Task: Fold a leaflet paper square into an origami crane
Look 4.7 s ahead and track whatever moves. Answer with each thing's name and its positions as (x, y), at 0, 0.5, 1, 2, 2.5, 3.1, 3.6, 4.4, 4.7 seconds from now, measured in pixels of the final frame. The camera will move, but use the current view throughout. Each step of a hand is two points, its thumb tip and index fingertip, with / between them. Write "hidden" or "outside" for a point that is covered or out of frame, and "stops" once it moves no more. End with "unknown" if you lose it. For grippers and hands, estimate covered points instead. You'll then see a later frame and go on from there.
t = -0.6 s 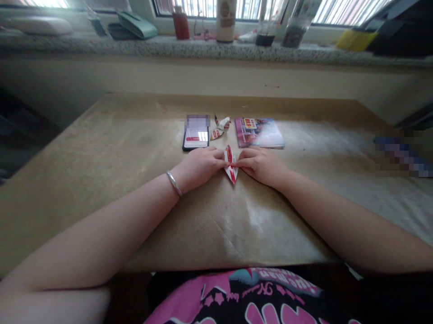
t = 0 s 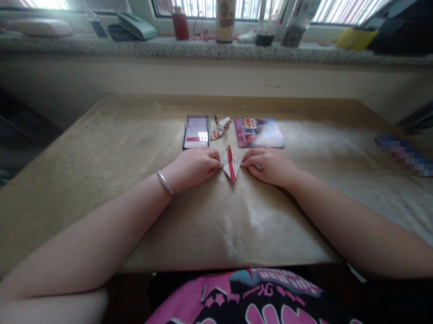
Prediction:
left hand: (219, 167)/(220, 170) (224, 167)/(222, 167) (225, 167)/(227, 157) (228, 172)/(232, 159) (225, 158)/(227, 158) (228, 171)/(230, 170) (223, 164)/(225, 166) (224, 163)/(227, 160) (224, 162)/(227, 153)
right hand: (249, 166)/(241, 169) (233, 171)/(232, 160) (235, 174)/(229, 166) (234, 171)/(233, 165) (241, 164)/(240, 163) (247, 171)/(240, 171) (241, 169)/(236, 168) (235, 168)/(231, 154) (237, 166)/(234, 154)

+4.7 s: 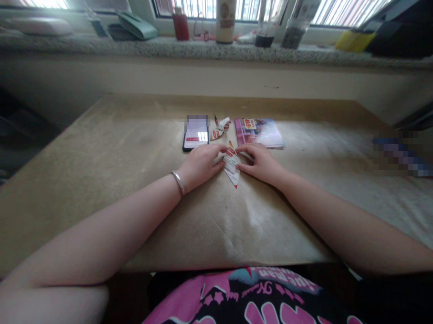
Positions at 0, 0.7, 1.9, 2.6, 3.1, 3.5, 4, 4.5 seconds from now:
left hand: (223, 163)/(227, 153) (226, 165)/(226, 160) (228, 162)/(224, 164) (225, 166)/(226, 167) (221, 168)/(219, 169) (222, 168)/(223, 168) (227, 170)/(229, 167) (220, 170)/(224, 172)
right hand: (236, 166)/(234, 154) (239, 162)/(237, 162) (237, 162)/(236, 163) (239, 165)/(234, 168) (246, 166)/(240, 169) (242, 164)/(238, 165) (241, 175)/(236, 168) (244, 170)/(240, 171)

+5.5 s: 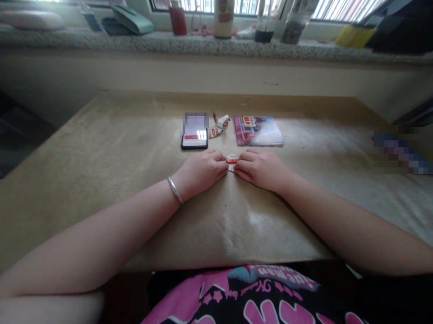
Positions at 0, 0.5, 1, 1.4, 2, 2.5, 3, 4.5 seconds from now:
left hand: (228, 169)/(224, 170) (229, 171)/(223, 171) (228, 168)/(225, 172) (227, 169)/(225, 169) (227, 170)/(228, 171) (227, 170)/(229, 172) (227, 172)/(227, 173) (216, 169)/(218, 174)
right hand: (234, 171)/(239, 171) (236, 169)/(236, 171) (234, 169)/(236, 172) (234, 167)/(242, 171) (239, 168)/(236, 170) (240, 169)/(236, 172) (240, 169)/(235, 171) (253, 171)/(246, 175)

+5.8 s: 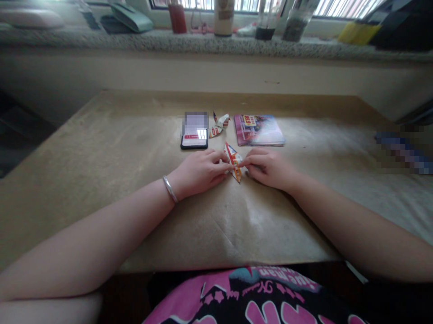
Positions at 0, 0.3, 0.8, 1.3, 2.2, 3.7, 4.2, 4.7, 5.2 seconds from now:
left hand: (226, 175)/(235, 170) (227, 176)/(235, 173) (233, 187)/(233, 175) (234, 189)/(235, 172) (228, 174)/(229, 173) (227, 173)/(223, 174) (228, 172)/(224, 174) (227, 171)/(227, 173) (225, 173)/(230, 172)
right hand: (249, 167)/(239, 168) (249, 162)/(237, 156) (241, 169)/(238, 171) (244, 167)/(233, 162) (238, 174)/(236, 171) (234, 171)/(231, 171) (235, 170)/(233, 173) stops

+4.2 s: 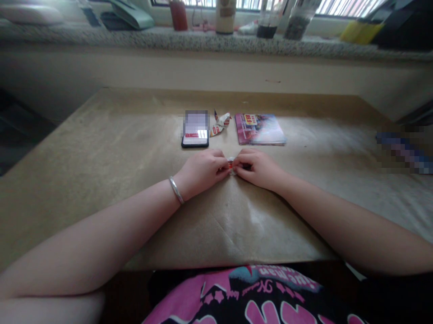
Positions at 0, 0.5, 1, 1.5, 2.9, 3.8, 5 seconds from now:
left hand: (230, 171)/(225, 172) (228, 170)/(228, 172) (226, 172)/(232, 171) (225, 168)/(230, 167) (226, 167)/(229, 167) (220, 168)/(221, 170) (219, 164)/(223, 164)
right hand: (236, 169)/(234, 172) (237, 169)/(236, 169) (240, 169)/(237, 171) (241, 167)/(237, 168) (244, 168)/(234, 168) (251, 167)/(243, 170) (248, 158)/(242, 156)

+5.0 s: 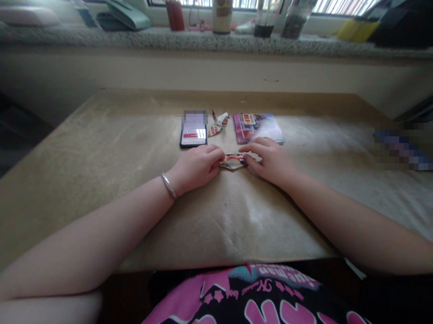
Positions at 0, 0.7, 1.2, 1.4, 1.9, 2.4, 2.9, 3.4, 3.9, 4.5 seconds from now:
left hand: (217, 164)/(222, 164) (227, 169)/(226, 161) (226, 169)/(226, 162) (225, 170)/(226, 162) (224, 170)/(229, 156) (224, 166)/(232, 158) (225, 167)/(229, 167) (227, 171)/(232, 169) (223, 168)/(226, 169) (224, 167)/(223, 168)
right hand: (247, 157)/(241, 155) (239, 169)/(237, 161) (238, 169)/(235, 162) (239, 170)/(236, 164) (236, 163)/(238, 155) (243, 165)/(245, 169) (238, 166)/(237, 169) (243, 169)/(237, 171) (246, 166)/(242, 169) (242, 167)/(242, 167)

